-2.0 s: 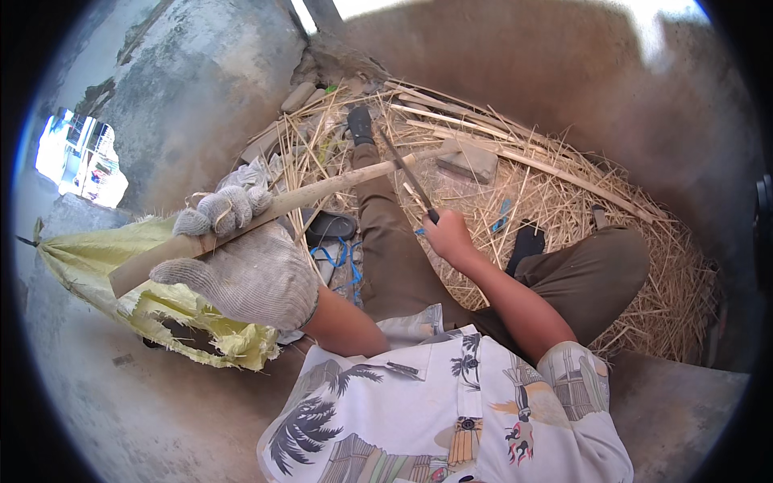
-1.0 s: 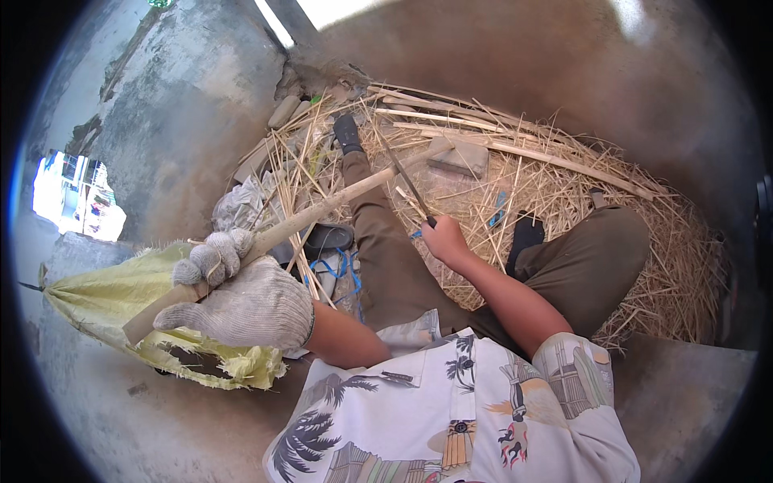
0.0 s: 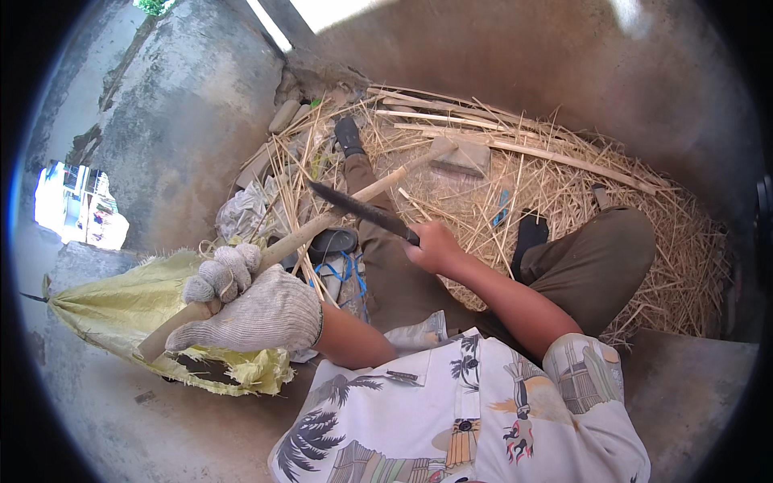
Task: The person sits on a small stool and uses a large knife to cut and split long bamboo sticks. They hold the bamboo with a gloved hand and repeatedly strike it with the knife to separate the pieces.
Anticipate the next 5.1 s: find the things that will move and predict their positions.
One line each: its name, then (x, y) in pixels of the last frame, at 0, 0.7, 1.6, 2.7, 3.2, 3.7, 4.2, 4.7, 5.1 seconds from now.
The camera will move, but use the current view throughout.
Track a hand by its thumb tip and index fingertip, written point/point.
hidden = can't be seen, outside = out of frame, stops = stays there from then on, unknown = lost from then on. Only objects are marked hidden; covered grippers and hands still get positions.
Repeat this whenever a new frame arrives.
large black knife: (370, 215) (400, 191) (439, 189) (447, 192) (410, 190) (442, 125) (500, 124) (507, 128) (458, 119)
long flat bamboo strip: (316, 226) (320, 222) (324, 220) (319, 220) (324, 219) (323, 233) (322, 237) (303, 236) (307, 237)
left hand: (174, 346)/(216, 298) (180, 348)/(224, 301) (183, 343)/(233, 300) (180, 333)/(225, 294) (176, 333)/(222, 290) (196, 368)/(247, 318) (203, 362)/(260, 307) (195, 345)/(250, 292) (195, 345)/(254, 299)
right hand: (413, 235)/(421, 238) (425, 231)/(431, 240) (439, 218)/(447, 229) (440, 224)/(443, 236) (426, 226)/(434, 233) (443, 183)/(451, 198) (452, 179)/(456, 188) (450, 172)/(455, 188) (450, 183)/(455, 195)

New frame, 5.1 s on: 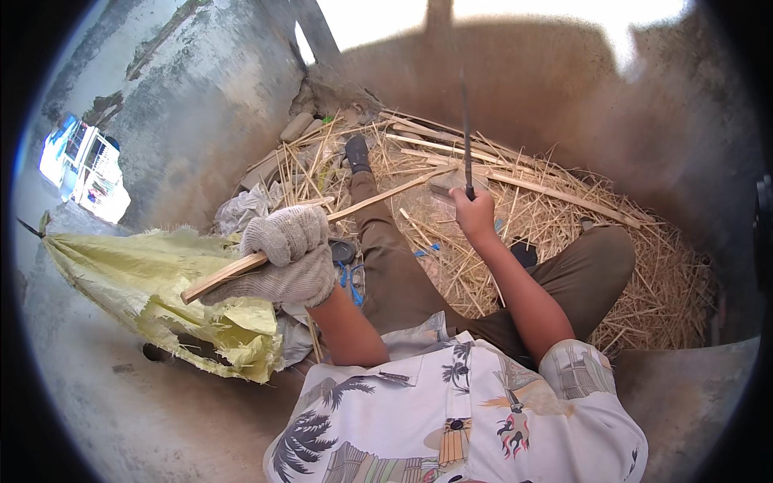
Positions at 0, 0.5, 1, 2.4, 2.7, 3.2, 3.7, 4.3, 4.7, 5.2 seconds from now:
large black knife: (467, 145) (506, 141) (536, 188) (483, 115) (483, 115) (466, 135) (441, 139) (427, 150) (438, 146) (445, 143)
long flat bamboo strip: (341, 214) (333, 217) (332, 213) (339, 212) (340, 212) (336, 211) (334, 240) (352, 261) (357, 265) (362, 268)
left hand: (208, 301)/(280, 264) (202, 299)/(269, 261) (210, 296)/(271, 254) (246, 224)/(286, 252) (241, 227)/(281, 255) (241, 224)/(279, 249) (366, 218)/(311, 157) (401, 230)/(350, 156) (413, 228)/(366, 151) (417, 227)/(377, 154)
right hand: (455, 202)/(457, 213) (456, 192)/(457, 209) (461, 196)/(461, 212) (487, 189)/(498, 223) (488, 187)/(499, 221) (469, 185)/(480, 211) (456, 245)/(479, 280) (445, 271)/(467, 295) (448, 268)/(467, 293) (452, 266)/(468, 292)

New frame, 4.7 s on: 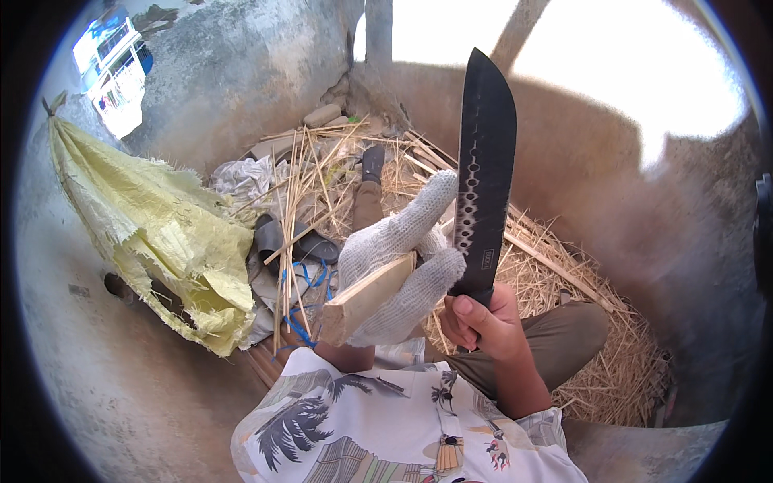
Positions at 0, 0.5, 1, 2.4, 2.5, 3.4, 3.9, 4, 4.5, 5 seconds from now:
large black knife: (483, 191) (490, 191) (475, 193) (456, 205) (456, 205) (527, 171) (479, 188) (558, 157) (471, 219) (518, 222)
long flat bamboo strip: (391, 275) (394, 279) (375, 255) (374, 259) (372, 259) (382, 228) (391, 222) (386, 225) (378, 219) (388, 229)
left hand: (451, 258)/(436, 175) (453, 257)/(446, 182) (436, 226)/(434, 208) (442, 262)/(436, 240) (441, 259)/(434, 237) (315, 245)/(331, 260) (331, 233)/(330, 256) (326, 235)/(327, 255) (323, 225)/(323, 246) (342, 267)/(344, 260)
right hand: (460, 300)/(467, 327) (464, 300)/(468, 326) (458, 302)/(466, 326) (464, 324)/(471, 343) (464, 324)/(471, 343) (499, 213)/(502, 240) (477, 233)/(479, 247) (532, 192)/(531, 214) (458, 251)/(463, 259) (498, 237)/(496, 250)

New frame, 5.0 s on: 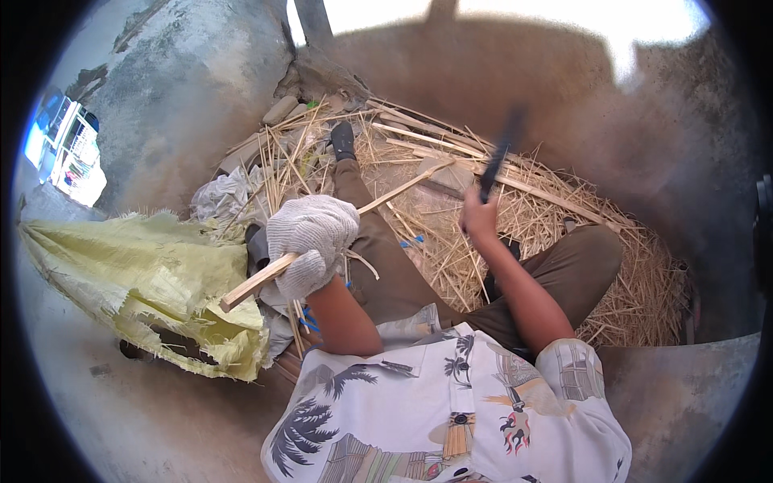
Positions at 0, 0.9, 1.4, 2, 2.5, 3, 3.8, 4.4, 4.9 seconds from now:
large black knife: (498, 161) (485, 127) (442, 193) (448, 180) (448, 195) (413, 213) (485, 164) (486, 165) (495, 111)
long flat bamboo strip: (360, 211) (342, 216) (339, 205) (367, 199) (363, 204) (287, 147) (366, 131) (331, 112) (326, 135)
left hand: (323, 268)/(326, 257) (295, 266)/(308, 266) (276, 245)/(298, 253) (285, 233)/(310, 248) (267, 244)/(304, 255) (86, 133)/(187, 117) (176, 97)/(283, 91) (170, 79)/(258, 78) (160, 103)/(240, 109)
right hand: (481, 181)/(483, 195) (474, 164)/(487, 175) (429, 220)/(435, 225) (449, 218)/(453, 231) (452, 233)/(457, 242) (417, 249)/(440, 251) (443, 202)/(449, 219) (436, 199)/(439, 212) (469, 151)/(480, 170)

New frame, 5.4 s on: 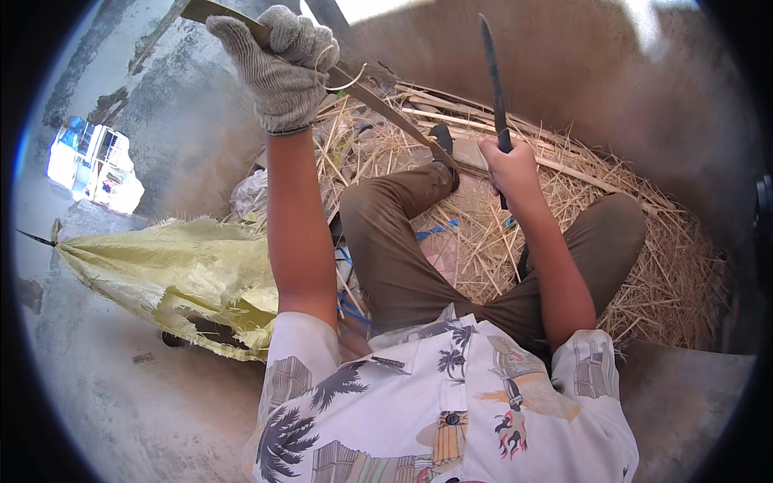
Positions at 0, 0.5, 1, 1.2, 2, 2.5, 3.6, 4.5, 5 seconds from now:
large black knife: (498, 99) (525, 120) (560, 143) (440, 155) (608, 61) (484, 89) (464, 183) (470, 175) (538, 86)
long flat bamboo strip: (360, 93) (341, 82) (334, 86) (329, 91) (344, 84) (374, 69) (373, 76) (394, 77) (357, 72)
left hand: (198, 39)/(273, 52) (185, 55)/(259, 59) (186, 64)/(255, 67) (184, 71)/(254, 72) (185, 57)/(263, 59) (227, 5)/(303, 25) outside/(324, 22) outside/(363, 15) (231, 5)/(296, 29)
right hand: (481, 139)/(493, 157) (468, 147)/(472, 165) (489, 133)/(486, 156) (454, 185)/(459, 191) (550, 87)/(555, 119) (489, 145)/(501, 160) (456, 195)/(465, 201) (476, 200)/(480, 208) (458, 125)/(456, 146)

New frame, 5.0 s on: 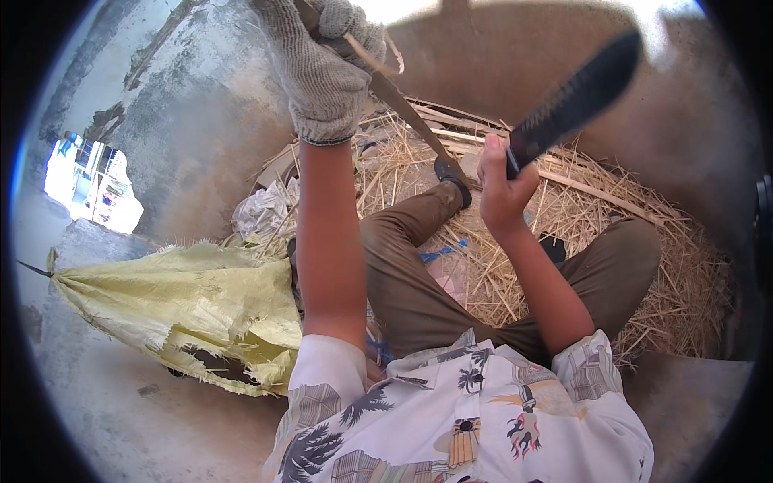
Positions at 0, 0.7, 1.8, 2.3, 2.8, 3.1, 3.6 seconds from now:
large black knife: (565, 109) (442, 166) (455, 150) (492, 166) (547, 177) (561, 146) (541, 148)
long flat bamboo strip: (386, 92) (383, 105) (308, 174) (307, 167) (326, 213) (317, 212) (404, 127)
left hand: (239, 7)/(316, 38) (195, 49)/(270, 74) unknown
right hand: (483, 148)/(479, 169) (457, 199)/(463, 211) (471, 189)/(479, 199) (480, 188)/(478, 198) (531, 191)/(526, 196) (540, 153)/(546, 165) (509, 188)/(517, 206)

